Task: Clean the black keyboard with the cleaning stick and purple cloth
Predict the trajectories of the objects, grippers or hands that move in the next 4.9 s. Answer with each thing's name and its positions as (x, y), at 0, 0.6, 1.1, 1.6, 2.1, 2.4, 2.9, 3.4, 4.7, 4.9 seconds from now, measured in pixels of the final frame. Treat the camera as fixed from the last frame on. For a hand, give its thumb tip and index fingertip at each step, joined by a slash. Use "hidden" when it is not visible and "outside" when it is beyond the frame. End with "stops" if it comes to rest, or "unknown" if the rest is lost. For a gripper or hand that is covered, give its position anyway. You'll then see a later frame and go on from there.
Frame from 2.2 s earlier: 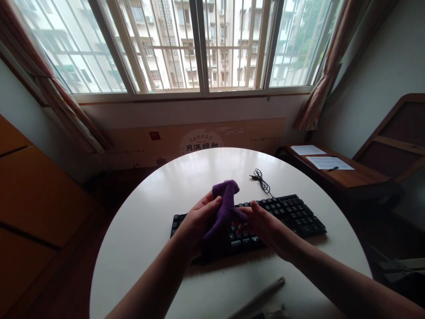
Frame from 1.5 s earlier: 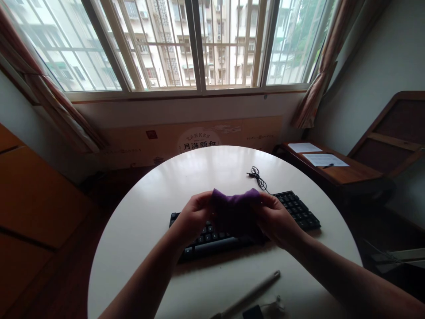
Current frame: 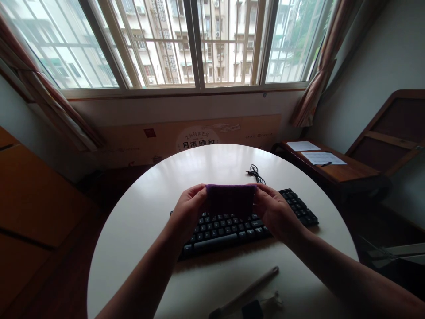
purple cloth: (230, 200) (223, 214) (190, 198) (157, 229) (155, 232) (153, 231) (162, 229) (157, 230) (166, 228) (162, 231)
left hand: (216, 189)/(218, 194) (212, 186)/(216, 198) (184, 182)/(185, 185) (179, 213)/(176, 214) (180, 215)/(179, 219) (176, 219)/(174, 219) (180, 213)/(176, 217) (179, 209)/(178, 211) (179, 209)/(172, 217) (178, 212)/(174, 215)
right hand: (254, 188)/(245, 186) (242, 200)/(243, 202) (242, 211)/(235, 207) (240, 216)/(234, 216) (255, 190)/(250, 188) (281, 178)/(277, 176) (277, 190)/(273, 190) stops

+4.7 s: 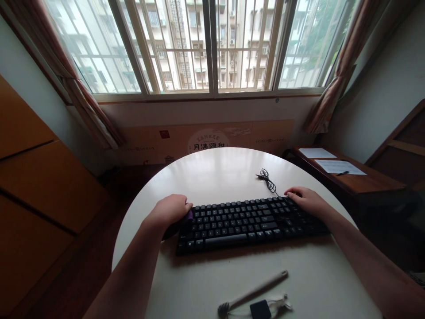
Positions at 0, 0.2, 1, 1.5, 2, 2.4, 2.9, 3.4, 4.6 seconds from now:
purple cloth: (179, 222) (176, 223) (189, 214) (189, 215) (185, 217) (186, 216) (186, 215) (186, 215) (195, 215)
left hand: (192, 205)/(185, 212) (191, 208)/(187, 210) (200, 200)/(202, 205) (200, 210)/(202, 209) (198, 210)/(200, 209) (195, 212)/(201, 210) (195, 210)/(199, 209) (194, 209)/(197, 208) (206, 207)/(207, 208)

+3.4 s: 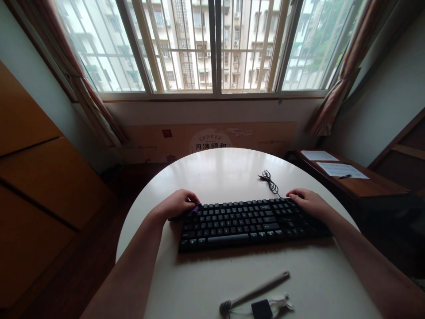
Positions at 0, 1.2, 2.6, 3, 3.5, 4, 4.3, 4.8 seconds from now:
purple cloth: (189, 213) (197, 213) (199, 212) (201, 213) (201, 212) (198, 208) stops
left hand: (197, 207)/(200, 207) (209, 206)/(210, 207) (210, 206)/(208, 206) (213, 204)/(214, 205) (214, 203)/(215, 203) (195, 186)/(198, 193) (196, 186)/(195, 193) (187, 180)/(190, 187)

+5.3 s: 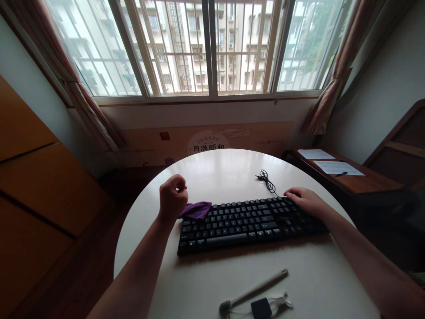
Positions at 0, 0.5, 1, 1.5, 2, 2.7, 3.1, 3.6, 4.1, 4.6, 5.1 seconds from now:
purple cloth: (196, 211) (196, 211) (196, 211) (196, 211) (196, 211) (196, 211) (196, 211) (200, 209) (203, 211) stops
left hand: (181, 192)/(183, 192) (190, 192)/(195, 192) (256, 218)/(260, 204) (264, 218)/(266, 220) (266, 223)/(266, 212) (257, 210)/(251, 241) (255, 208)/(252, 236) (207, 196)/(205, 199) (212, 204)/(213, 206) stops
right hand: (287, 195)/(284, 197) (287, 192)/(285, 194) (237, 211)/(246, 236) (244, 212)/(241, 232) (249, 214)/(255, 237) (242, 222)/(255, 246) (239, 225)/(258, 233) (263, 206)/(271, 214) (270, 204)/(272, 211) (270, 202)/(267, 208) (282, 190)/(276, 190)

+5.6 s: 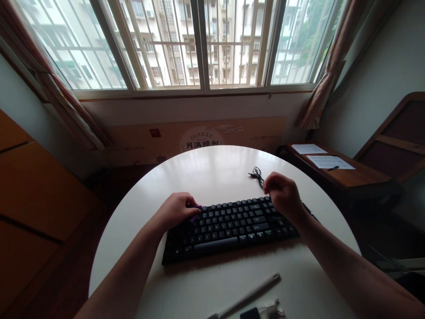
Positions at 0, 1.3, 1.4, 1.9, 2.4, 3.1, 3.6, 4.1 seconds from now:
purple cloth: (192, 214) (199, 217) (198, 217) (199, 216) (198, 214) (197, 217) (194, 215) (204, 210)
left hand: (202, 210)/(197, 211) (204, 210)/(210, 213) (204, 210)/(211, 212) (203, 211)/(211, 213) (205, 210)/(207, 209) (205, 210)/(210, 210) (201, 209)/(207, 209) (211, 208)/(215, 207)
right hand: (273, 190)/(266, 192) (266, 193)/(261, 196) (266, 193)/(260, 196) (266, 194)/(260, 196) (266, 193)/(260, 195) (268, 192)/(261, 193) (261, 191)/(253, 194) (257, 192)/(249, 195)

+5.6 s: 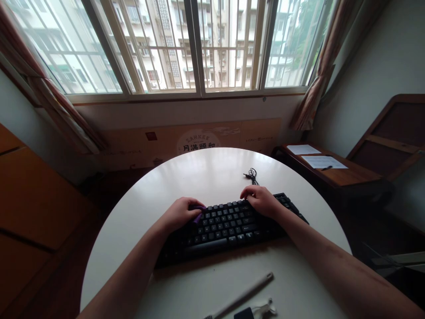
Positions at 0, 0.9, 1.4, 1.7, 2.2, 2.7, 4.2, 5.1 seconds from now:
purple cloth: (196, 214) (198, 212) (197, 214) (195, 212) (220, 207) (244, 183) (207, 203) (208, 204)
left hand: (201, 212)/(206, 210) (205, 210)/(208, 210) (206, 209)/(205, 210) (203, 202)/(205, 204) (216, 205)/(223, 194) (194, 197)/(197, 197) (198, 206)/(199, 213) (198, 206)/(199, 212)
right hand: (249, 196)/(241, 200) (249, 197)/(241, 200) (248, 196)/(241, 200) (248, 196)/(240, 200) (224, 215)/(219, 206) (244, 175)/(245, 181) (210, 211)/(207, 210) (210, 209)/(211, 210)

